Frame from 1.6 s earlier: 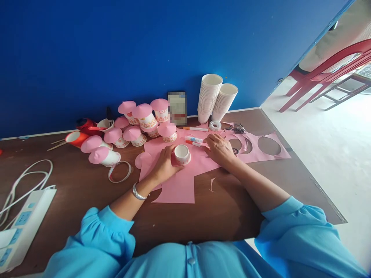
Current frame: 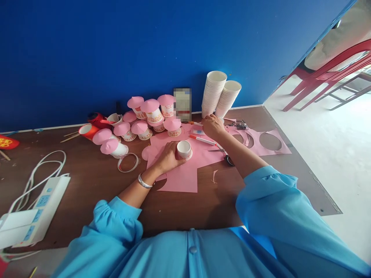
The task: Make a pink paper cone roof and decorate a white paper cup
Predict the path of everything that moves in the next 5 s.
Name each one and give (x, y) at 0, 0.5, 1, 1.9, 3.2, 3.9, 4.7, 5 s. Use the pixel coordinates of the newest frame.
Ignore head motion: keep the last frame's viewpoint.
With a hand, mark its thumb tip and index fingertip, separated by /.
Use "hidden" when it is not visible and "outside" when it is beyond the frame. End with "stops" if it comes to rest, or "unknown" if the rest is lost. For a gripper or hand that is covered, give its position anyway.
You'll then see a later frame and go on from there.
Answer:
white paper cup with drawn flowers: (184, 150) (184, 152) (184, 152) (184, 150) (179, 146) stops
white marker with orange end: (202, 124) (202, 139) (215, 126) (208, 135) (201, 135) (203, 139) (204, 153) (202, 156)
left hand: (185, 160)/(184, 146) (189, 140)/(192, 135) (172, 140)/(176, 137) (176, 159)/(181, 141) (185, 160)/(185, 147) (182, 156)/(186, 150) stops
right hand: (204, 125)/(201, 125) (202, 140)/(200, 138) (218, 126)/(222, 127) (208, 134)/(209, 135) (204, 129)/(208, 136) (200, 139)/(199, 139) (192, 153)/(190, 151) (190, 154)/(188, 153)

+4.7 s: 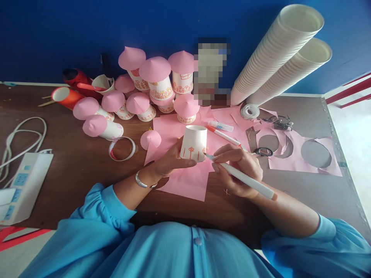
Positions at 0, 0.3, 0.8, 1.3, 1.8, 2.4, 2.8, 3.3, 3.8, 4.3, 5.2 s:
white marker with orange end: (241, 177) (235, 180) (233, 177) stops

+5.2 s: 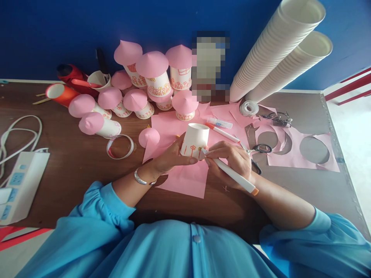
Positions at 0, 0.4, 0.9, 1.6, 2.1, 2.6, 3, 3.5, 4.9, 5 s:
right hand: (208, 155)/(208, 160) (207, 155)/(208, 160) (210, 152)/(210, 159) (209, 154)/(209, 159) (209, 154)/(209, 159) (208, 156)/(207, 160) (210, 159)/(210, 162) (206, 170)/(208, 168) (209, 160)/(210, 163) (209, 159)/(210, 163)

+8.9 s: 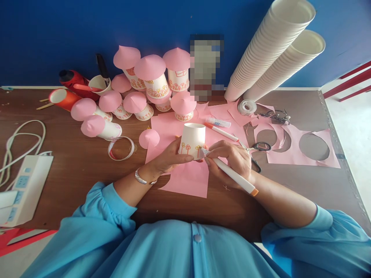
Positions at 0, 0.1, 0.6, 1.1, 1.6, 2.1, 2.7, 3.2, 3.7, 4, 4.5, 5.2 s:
white marker with orange end: (231, 172) (231, 172) (230, 172) (232, 176) (226, 182) (226, 184) (228, 189) (225, 191) (230, 177) (229, 176) stops
left hand: (194, 158)/(201, 147) (194, 157)/(201, 146) (195, 157)/(201, 146) (195, 156)/(201, 145) (195, 156)/(201, 144) (196, 161)/(198, 139) (200, 161)/(201, 144) (199, 166)/(204, 148) (198, 160)/(199, 149) stops
right hand: (208, 153)/(210, 160) (209, 153)/(210, 159) (208, 155)/(209, 160) (208, 159)/(209, 164) (202, 173)/(203, 172) (202, 176)/(202, 176) (203, 181)/(203, 179) (200, 183)/(200, 182) (207, 161)/(208, 164) (205, 160)/(208, 164) stops

